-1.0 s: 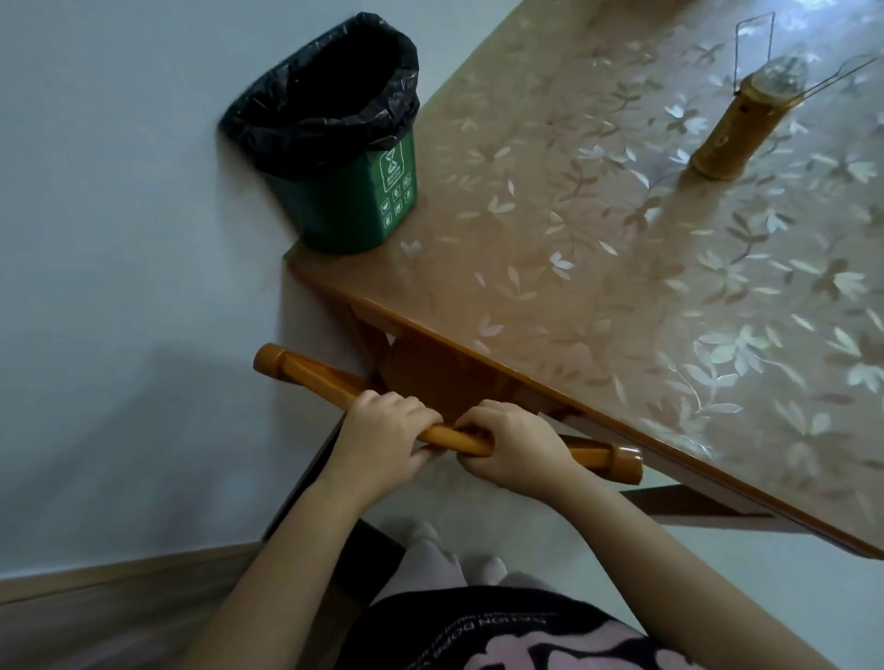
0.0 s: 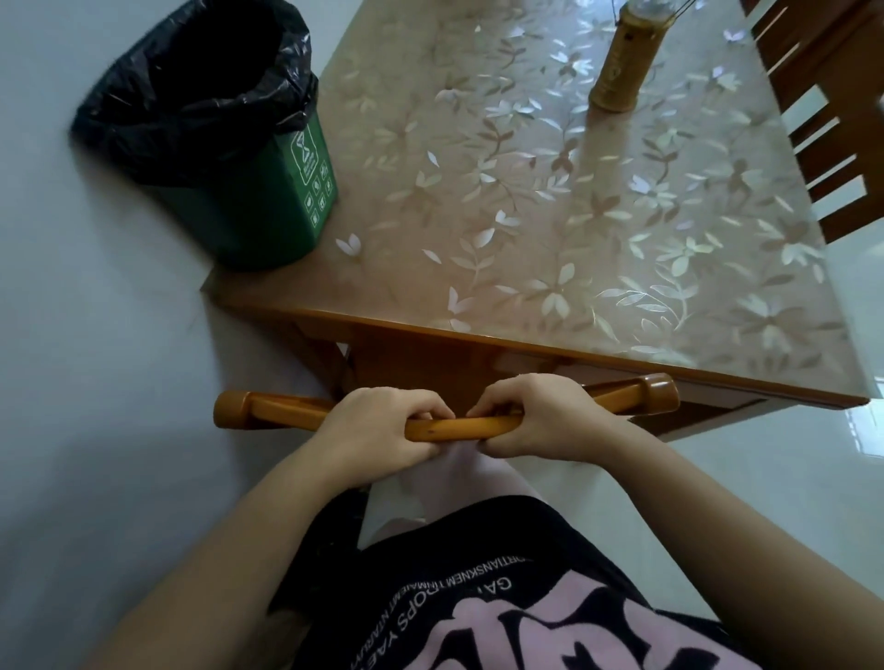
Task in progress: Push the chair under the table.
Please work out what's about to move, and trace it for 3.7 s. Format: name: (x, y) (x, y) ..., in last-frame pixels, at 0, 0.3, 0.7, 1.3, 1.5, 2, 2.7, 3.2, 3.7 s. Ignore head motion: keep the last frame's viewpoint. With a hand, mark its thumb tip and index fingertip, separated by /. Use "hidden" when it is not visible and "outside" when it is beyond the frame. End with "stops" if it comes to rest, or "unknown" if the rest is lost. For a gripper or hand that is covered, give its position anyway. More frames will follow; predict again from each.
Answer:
wooden chair: (453, 428) (453, 438) (406, 405) (385, 393) (384, 393) (377, 391) (376, 374) (379, 380) (381, 379)
left hand: (453, 439)/(461, 418) (448, 455)/(466, 425) (392, 425)/(413, 403) (373, 407)/(398, 378) (373, 406)/(395, 382) (367, 407)/(389, 385) (367, 392)/(385, 375) (365, 397)/(383, 377) (367, 383)/(378, 349)
right hand: (477, 446)/(466, 426) (479, 453)/(468, 431) (420, 421)/(417, 402) (400, 410)/(392, 389) (399, 409)/(391, 389) (396, 415)/(397, 391) (388, 393)/(395, 376) (384, 397)/(398, 382) (389, 391)/(400, 365)

